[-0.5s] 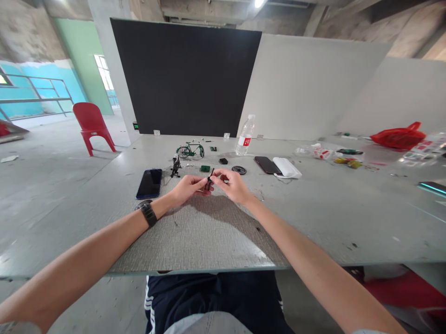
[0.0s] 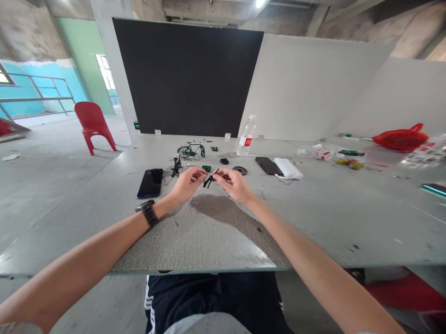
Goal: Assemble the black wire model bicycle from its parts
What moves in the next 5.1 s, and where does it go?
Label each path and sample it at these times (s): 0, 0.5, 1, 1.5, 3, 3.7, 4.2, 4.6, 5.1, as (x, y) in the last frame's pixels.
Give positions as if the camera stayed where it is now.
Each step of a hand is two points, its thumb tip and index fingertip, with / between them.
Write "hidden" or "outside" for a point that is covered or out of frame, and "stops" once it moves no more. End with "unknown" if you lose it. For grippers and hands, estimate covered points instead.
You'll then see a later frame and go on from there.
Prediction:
black model bicycle fork with handlebar: (210, 179) (210, 183) (208, 181) (197, 171) (195, 172) (198, 174) stops
left hand: (206, 175)/(207, 177) (213, 186)/(209, 189) (212, 183)/(207, 185) (204, 173)/(200, 175) (201, 173)/(196, 175) (204, 176)/(198, 177) stops
right hand: (214, 176)/(212, 179) (212, 180)/(211, 183) (213, 177)/(211, 178) (222, 171)/(223, 172) (218, 181)/(210, 178) (239, 183)/(234, 184) (243, 174)/(237, 174) (234, 173)/(230, 172) (235, 174)/(231, 173)

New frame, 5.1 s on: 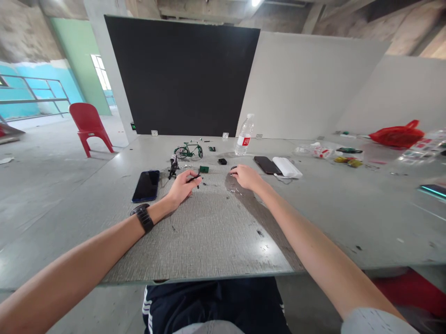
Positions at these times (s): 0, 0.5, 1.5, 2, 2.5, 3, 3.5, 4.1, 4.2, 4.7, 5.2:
black model bicycle fork with handlebar: (195, 177) (196, 177) (196, 177) (194, 177) (194, 177) (194, 177) (194, 176) (191, 172) (185, 167) (175, 163) (176, 161)
black spoked model wheel: (234, 168) (234, 168) (240, 170) (260, 166) (248, 172) stops
small green model basket: (203, 169) (203, 169) (203, 169) (203, 169) (203, 169) (203, 169) (203, 169) (203, 169) (203, 169) (205, 165) (232, 165)
left hand: (203, 178)/(197, 180) (202, 178)/(197, 180) (202, 178)/(197, 180) (201, 178)/(196, 180) (202, 179)/(196, 180) (202, 178)/(196, 180) (202, 178)/(195, 179) (199, 173)/(194, 176) (193, 166)/(189, 169) (185, 159)/(179, 163) (183, 158)/(180, 162)
right hand: (234, 174)/(229, 173) (236, 174)/(232, 173) (238, 171)/(239, 168) (261, 162)/(259, 166) (242, 175)/(243, 173) (234, 186)/(235, 186) (244, 180)/(245, 179) (230, 178)/(228, 178) (224, 175)/(221, 173) (203, 168)/(202, 167) (232, 167)/(231, 166)

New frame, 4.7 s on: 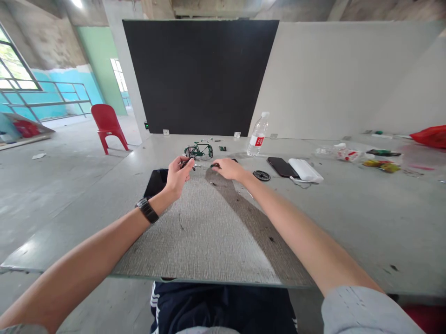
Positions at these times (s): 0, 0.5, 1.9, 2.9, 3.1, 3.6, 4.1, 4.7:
black model bicycle fork with handlebar: (185, 162) (186, 161) (200, 173) (201, 174) (201, 174) (202, 174) (206, 177) (208, 178)
small green model basket: (215, 165) (244, 166) (245, 173) stops
left hand: (194, 159)/(189, 163) (193, 158)/(189, 162) (207, 174)/(202, 176) (208, 175)/(202, 177) (208, 175)/(202, 177) (208, 176)/(203, 178) (213, 178)/(208, 180) (215, 180)/(211, 181)
right hand: (212, 168)/(212, 167) (243, 168)/(242, 167) (238, 189)/(239, 192) (237, 179)/(232, 179) (237, 178)/(232, 180) (238, 179)/(232, 180) (225, 177)/(217, 176) (221, 181)/(213, 179)

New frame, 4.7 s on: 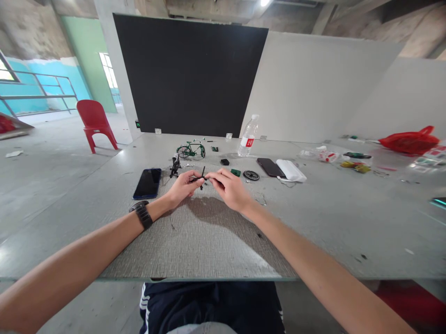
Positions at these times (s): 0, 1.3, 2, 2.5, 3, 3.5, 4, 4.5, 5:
black model bicycle fork with handlebar: (200, 177) (200, 178) (200, 179) (200, 179) (200, 181) (201, 183) (203, 181) (206, 184) (210, 184)
small black screwdriver: (219, 183) (218, 181) (218, 181) (219, 182) (221, 184) (221, 185) (219, 185) (222, 180) (226, 177)
left hand: (207, 179)/(203, 180) (206, 179)/(201, 180) (207, 181)/(202, 182) (207, 181)/(202, 182) (206, 185)/(202, 185) (206, 186)/(204, 186) (205, 184)/(208, 182) (208, 191)/(210, 183) (204, 190)/(210, 184)
right hand: (212, 180)/(204, 178) (213, 181)/(210, 176) (214, 180)/(210, 179) (213, 181)/(211, 181) (214, 182)/(213, 181) (214, 185)/(213, 183) (208, 186)/(209, 181) (214, 178)/(213, 180) (217, 175)/(216, 177)

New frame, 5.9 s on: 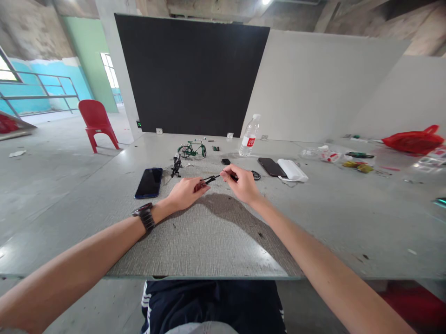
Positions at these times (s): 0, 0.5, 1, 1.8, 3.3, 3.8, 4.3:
black model bicycle fork with handlebar: (209, 180) (210, 178) (208, 185) (205, 185) (206, 189) stops
small black screwdriver: (231, 175) (231, 175) (227, 180) (257, 166) hidden hidden hidden
left hand: (209, 187)/(200, 192) (208, 185)/(204, 187) (211, 188)/(212, 182) (209, 188)/(209, 185) (211, 194)/(209, 192) stops
right hand: (221, 173)/(223, 178) (223, 171)/(226, 182) (217, 176)/(223, 186) (250, 165)/(249, 168) (234, 182)/(233, 184) stops

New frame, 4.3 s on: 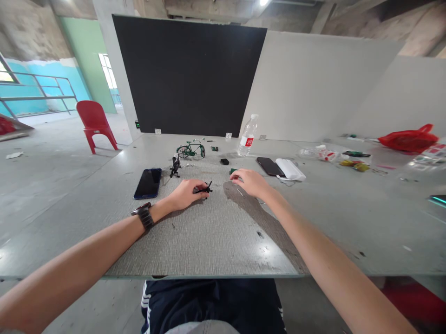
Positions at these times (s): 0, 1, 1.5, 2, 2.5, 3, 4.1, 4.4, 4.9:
black spoked model wheel: (251, 174) (251, 174) (251, 174) (251, 174) (251, 174) (251, 174) (251, 174) (251, 175) (245, 165)
right hand: (234, 180)/(230, 181) (256, 172)/(253, 170) (233, 188)/(232, 187) (235, 183)/(236, 187) (235, 178)/(234, 180) (235, 181)/(234, 179) (255, 170)/(257, 164) (249, 175)/(254, 168) (248, 165)/(247, 158)

